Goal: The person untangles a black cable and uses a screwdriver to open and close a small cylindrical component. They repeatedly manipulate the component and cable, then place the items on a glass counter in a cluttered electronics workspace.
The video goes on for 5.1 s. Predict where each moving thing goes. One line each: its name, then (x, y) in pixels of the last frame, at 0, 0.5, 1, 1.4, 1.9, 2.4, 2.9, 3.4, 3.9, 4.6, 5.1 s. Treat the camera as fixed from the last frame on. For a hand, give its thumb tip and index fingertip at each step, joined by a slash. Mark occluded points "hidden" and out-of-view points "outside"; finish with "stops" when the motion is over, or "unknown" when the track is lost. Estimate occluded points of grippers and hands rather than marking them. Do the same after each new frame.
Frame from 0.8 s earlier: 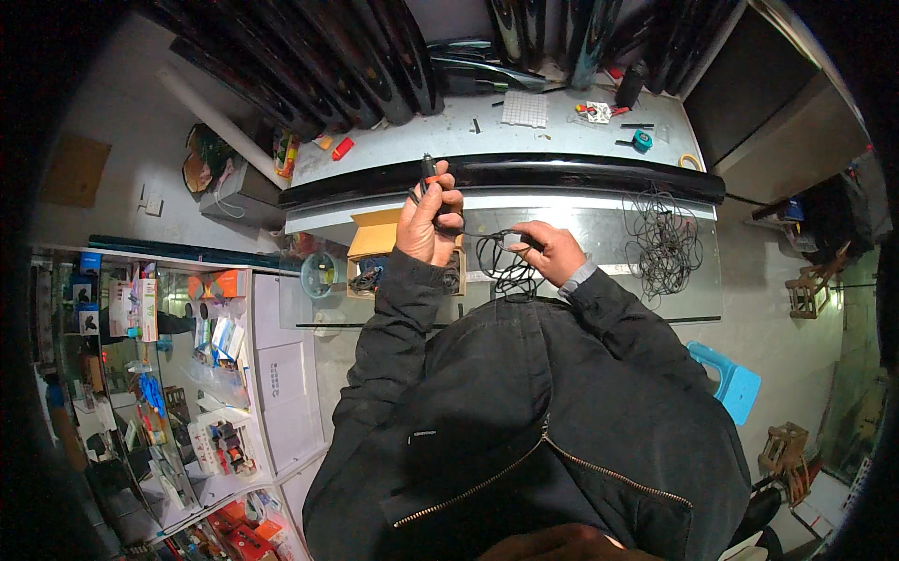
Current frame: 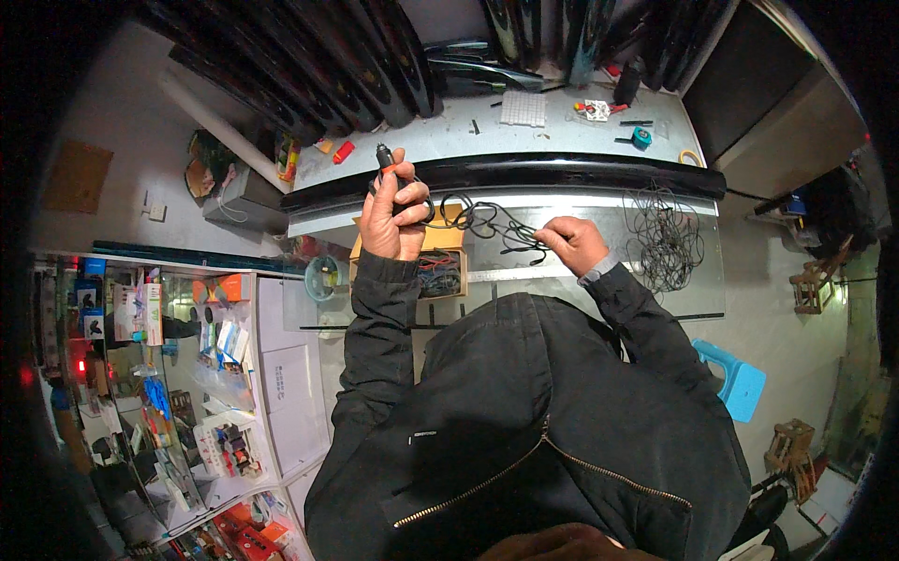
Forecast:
black cable with car charger plug: (480, 220) (488, 252) (510, 238) (523, 240) (515, 238) (525, 233) (519, 230) (509, 214) stops
left hand: (383, 176)/(398, 152) (446, 181)/(466, 158) (376, 188)/(392, 161) (362, 188)/(376, 164) (459, 214)/(466, 188) (516, 262)/(514, 235) (511, 250)/(512, 223) (510, 237)/(506, 210) (510, 230)/(512, 208) (505, 224)/(506, 206) (501, 219)/(503, 211)
right hand: (537, 236)/(542, 239) (506, 248)/(487, 221) (548, 218)/(544, 209) (567, 211)/(561, 207) (545, 214)/(551, 213) (547, 221)/(556, 222) (550, 240)/(562, 234) (537, 243)/(538, 232) (528, 251)/(525, 244) (516, 252)/(517, 225) (524, 239)/(524, 226)

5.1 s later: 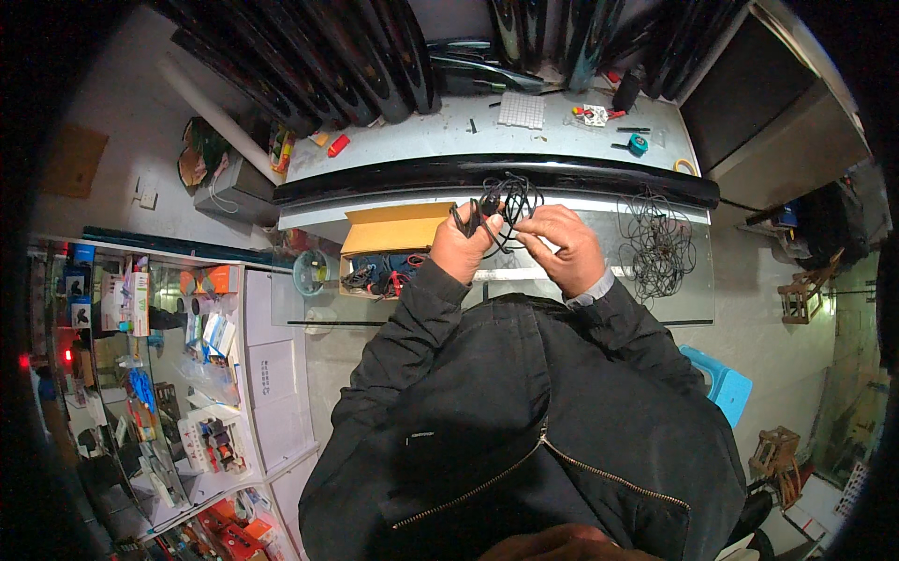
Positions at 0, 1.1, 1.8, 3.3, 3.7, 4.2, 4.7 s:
black cable with car charger plug: (504, 209) (504, 214) (506, 218) (540, 254) (593, 265) (622, 249) (539, 242)
left hand: (499, 219)/(501, 210) (498, 216)/(508, 217) (495, 219)/(504, 217) (551, 248)/(547, 252) (572, 250)/(565, 248) (387, 120)/(399, 121) (490, 157)/(504, 158)
right hand: (522, 239)/(523, 227) (541, 217)/(545, 205) (550, 208)/(542, 209) (537, 267)/(529, 210) (659, 251)/(655, 238) (708, 264)/(701, 262) (547, 258)/(554, 229)

